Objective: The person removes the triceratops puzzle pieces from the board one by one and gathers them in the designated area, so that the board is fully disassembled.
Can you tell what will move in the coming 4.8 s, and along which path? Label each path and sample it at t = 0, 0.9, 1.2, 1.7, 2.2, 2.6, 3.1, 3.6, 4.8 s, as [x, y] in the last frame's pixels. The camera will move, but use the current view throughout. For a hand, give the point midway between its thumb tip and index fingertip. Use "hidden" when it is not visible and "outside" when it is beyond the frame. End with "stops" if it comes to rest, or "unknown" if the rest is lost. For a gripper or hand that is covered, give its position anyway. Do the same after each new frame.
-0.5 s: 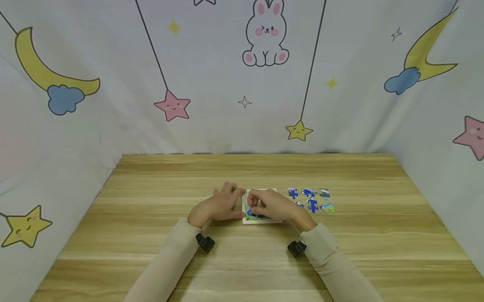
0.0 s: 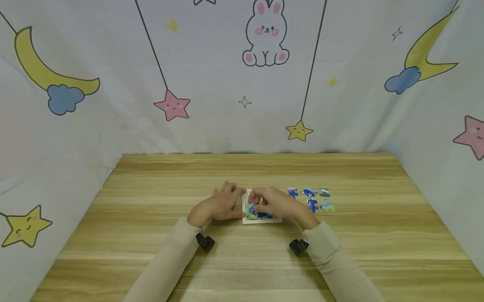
green and blue corner puzzle piece: [252, 213] [272, 209] [281, 210] [296, 217] [299, 220] stops
right hand: [246, 205] [267, 200] [277, 202] [290, 208] [294, 212] [293, 212] [286, 206] [268, 207] [255, 213]

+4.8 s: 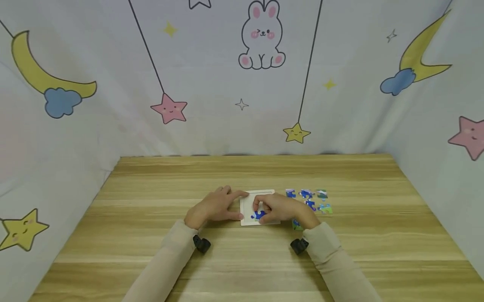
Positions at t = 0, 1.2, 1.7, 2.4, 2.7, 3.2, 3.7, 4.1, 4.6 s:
mostly blue edge puzzle piece: [259, 216] [259, 215] [262, 214] [272, 214] [283, 214] [301, 214] [315, 221] [316, 225] [313, 226]
right hand: [253, 215] [256, 214] [259, 211] [270, 210] [279, 209] [297, 209] [312, 214] [313, 218] [315, 216]

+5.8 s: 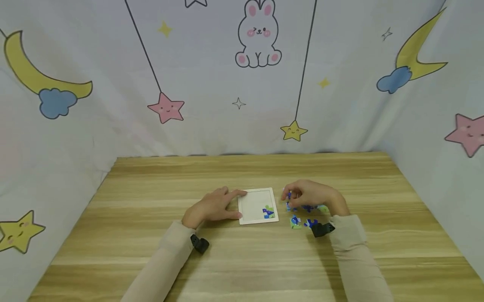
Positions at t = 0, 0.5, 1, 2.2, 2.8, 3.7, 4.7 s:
blue corner puzzle piece with green patches: [268, 212] [268, 212] [268, 213] [269, 213] [272, 212] [301, 208] [329, 220]
right hand: [280, 203] [268, 209] [264, 211] [265, 204] [267, 202] [298, 200] [321, 209]

